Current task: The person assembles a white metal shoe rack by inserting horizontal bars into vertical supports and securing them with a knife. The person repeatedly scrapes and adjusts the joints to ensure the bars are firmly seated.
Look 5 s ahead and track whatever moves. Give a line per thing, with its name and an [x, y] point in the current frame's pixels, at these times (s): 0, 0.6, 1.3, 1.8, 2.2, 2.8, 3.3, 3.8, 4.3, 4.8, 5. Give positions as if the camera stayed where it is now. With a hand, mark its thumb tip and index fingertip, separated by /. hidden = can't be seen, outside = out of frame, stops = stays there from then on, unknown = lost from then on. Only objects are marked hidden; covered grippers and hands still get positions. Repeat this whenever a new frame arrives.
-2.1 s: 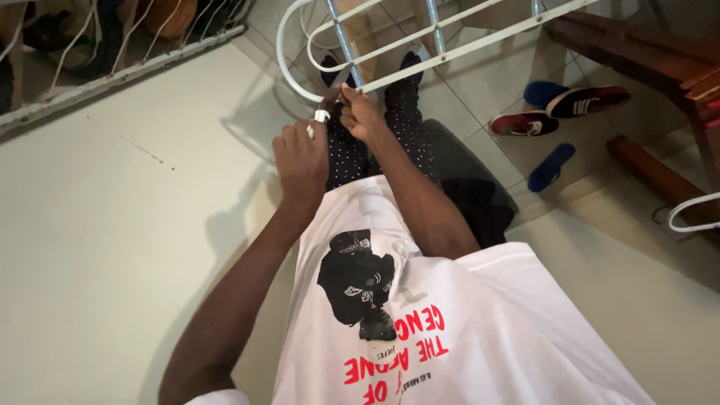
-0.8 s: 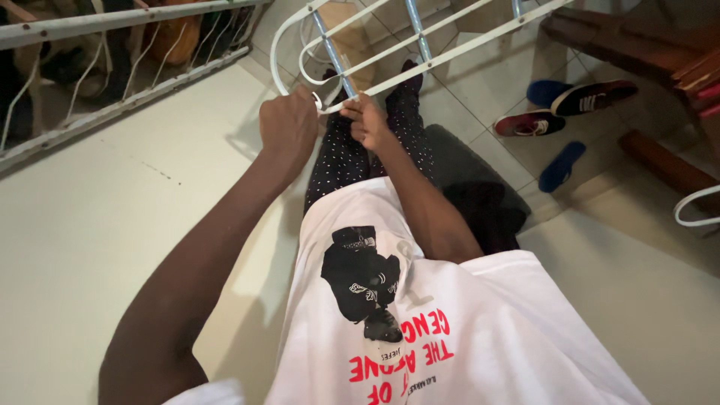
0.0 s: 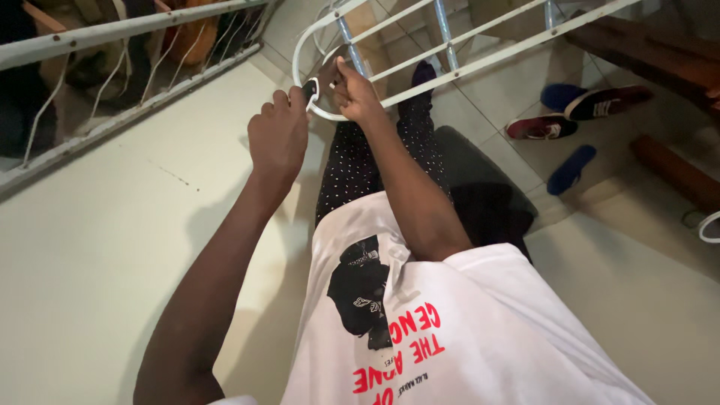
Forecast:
kitchen knife with black and white handle: [316, 85] [325, 79] [308, 75] [309, 66] hidden hidden hidden hidden [295, 110] stops
left hand: [303, 111]/[293, 102] [303, 106]/[306, 89] [307, 78]/[292, 89] [296, 81]/[294, 83] [289, 61]/[288, 62] [284, 61]/[281, 66] [270, 58]/[266, 51] [273, 79]/[269, 74] [284, 129]/[273, 114] [285, 140]/[276, 115] [286, 139]/[277, 113]
right hand: [341, 56]/[338, 65] [349, 59]/[345, 66] [368, 90]/[359, 93] [371, 87]/[359, 88] [375, 88]/[365, 90] [378, 87]/[367, 89] [384, 90]/[375, 93] [385, 88]/[375, 90] [343, 87]/[333, 102] [336, 74]/[334, 86] [336, 75]/[335, 87]

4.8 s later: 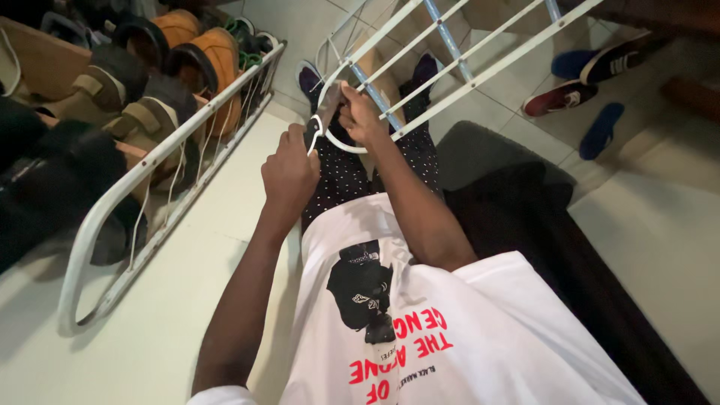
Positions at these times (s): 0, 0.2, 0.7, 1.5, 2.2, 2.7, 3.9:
kitchen knife with black and white handle: [319, 120] [320, 121] [321, 122] [337, 105] [327, 101] [326, 88] [305, 87]
left hand: [315, 153]/[302, 132] [316, 153]/[304, 130] [317, 154]/[306, 132] [324, 129]/[322, 125] [324, 119]/[304, 108] [322, 98]/[315, 108] [291, 101]/[287, 106]
right hand: [345, 85]/[346, 96] [346, 86]/[347, 97] [346, 90]/[343, 98] [346, 98]/[346, 105] [357, 103]/[345, 108] [361, 103]/[348, 109] [367, 106]/[356, 107]

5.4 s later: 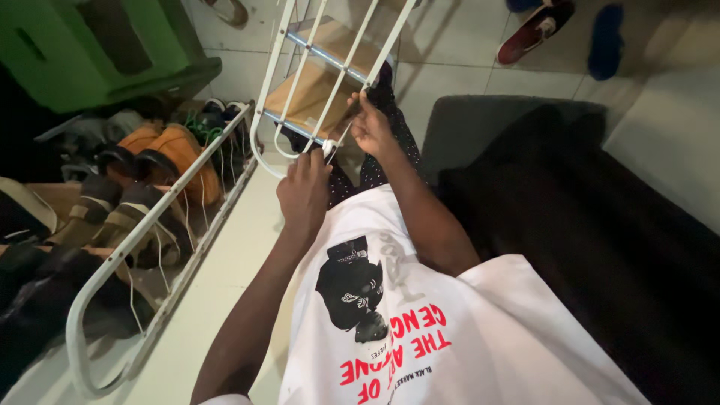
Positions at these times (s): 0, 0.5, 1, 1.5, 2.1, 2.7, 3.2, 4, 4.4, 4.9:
kitchen knife with black and white handle: [331, 146] [329, 143] [332, 141] [332, 140] [335, 133] [327, 126] [324, 137] [326, 128] [334, 127] [330, 132]
left hand: [329, 168]/[319, 161] [327, 166]/[318, 159] [324, 166]/[320, 157] [318, 169]/[319, 156] [330, 162]/[325, 157] [321, 127]/[311, 125] [313, 154]/[307, 154] [315, 139]/[310, 144] [322, 148]/[315, 134] [328, 149]/[310, 135]
right hand: [364, 95]/[355, 97] [359, 96]/[346, 97] [362, 98]/[348, 98] [359, 100]/[345, 99] [381, 111]/[368, 114] [347, 111]/[334, 122] [354, 108]/[339, 126] [367, 113]/[350, 128] [342, 107]/[341, 121] [342, 111]/[341, 123]

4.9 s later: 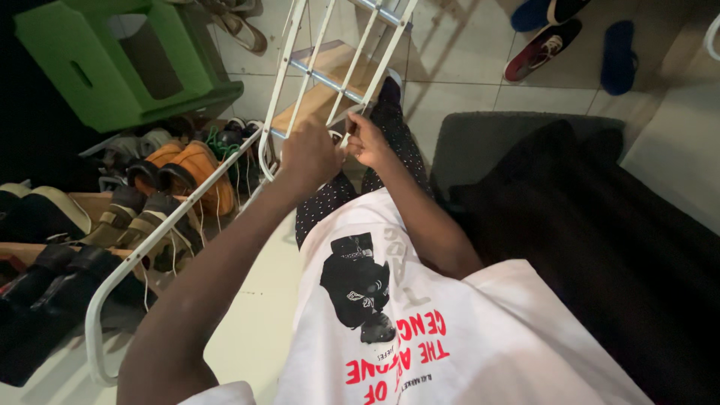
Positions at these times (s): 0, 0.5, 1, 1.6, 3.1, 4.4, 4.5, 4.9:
kitchen knife with black and white handle: [338, 132] [331, 131] [309, 127] [307, 122] [322, 104] [313, 115] [317, 108] [319, 102]
left hand: [335, 149]/[318, 135] [323, 137]/[315, 140] [290, 153]/[295, 130] [295, 153]/[303, 127] [316, 143]/[314, 121] [304, 130]/[298, 130] [308, 130]/[302, 121] [317, 121]/[307, 118]
right hand: [353, 112]/[352, 124] [381, 113]/[361, 128] [335, 105]/[331, 112] [330, 93]/[329, 98] [344, 97]/[332, 100] [330, 92]/[330, 107] [330, 91]/[328, 103] [351, 90]/[335, 108]

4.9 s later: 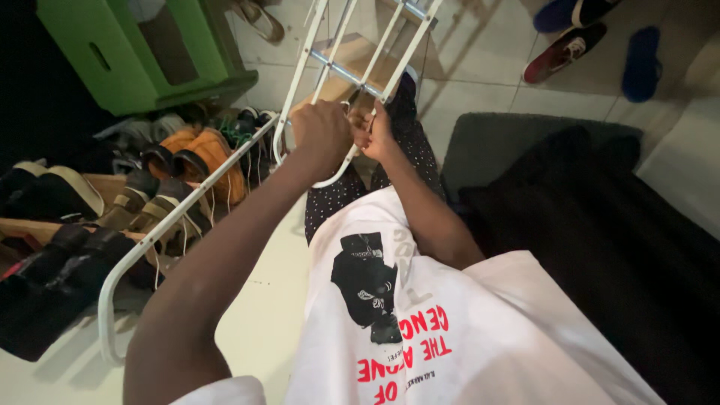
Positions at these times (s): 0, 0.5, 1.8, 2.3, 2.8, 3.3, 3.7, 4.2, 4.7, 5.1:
kitchen knife with black and white handle: [345, 107] [350, 116] [346, 118] [347, 115] [317, 119] [307, 102] [306, 106] [306, 101] [306, 99] [313, 82]
left hand: [342, 125]/[332, 122] [332, 136]/[330, 128] [332, 137]/[327, 132] [336, 130]/[331, 122] [310, 122]/[298, 121] [301, 130]/[296, 107] [292, 136]/[291, 114] [292, 133]/[291, 110] [292, 130]/[292, 107] [290, 110]/[296, 88]
right hand: [377, 96]/[360, 113] [372, 96]/[352, 111] [380, 104]/[355, 119] [368, 111]/[355, 123] [371, 96]/[348, 113] [335, 86]/[337, 94] [345, 84]/[342, 94] [344, 86]/[339, 90] [342, 84]/[333, 87] [344, 86]/[340, 89]

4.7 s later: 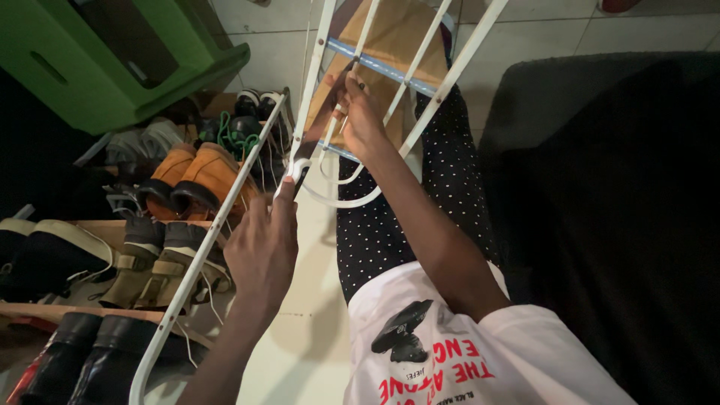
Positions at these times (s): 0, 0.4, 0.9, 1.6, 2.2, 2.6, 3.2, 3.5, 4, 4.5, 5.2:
kitchen knife with black and white handle: [303, 158] [310, 147] [323, 127] [321, 124] [314, 119] [308, 121] [285, 125] [286, 128] [285, 130] [284, 129] [302, 107]
left hand: [289, 207]/[283, 178] [281, 202]/[284, 168] [285, 182]/[293, 139] [291, 176]/[289, 164] [299, 170]/[283, 151] [291, 167]/[268, 150] [253, 193]/[253, 149] [267, 188]/[255, 147] [278, 190]/[254, 152] [262, 190]/[248, 150] [294, 151]/[266, 160]
right hand: [350, 72]/[337, 76] [352, 70]/[348, 74] [356, 70]/[349, 79] [352, 71]/[343, 89] [341, 78]/[341, 98] [363, 78]/[336, 98] [334, 51]/[323, 53] [333, 52]/[338, 67] [332, 52]/[336, 65] [329, 52]/[331, 65] [334, 67]/[303, 81]

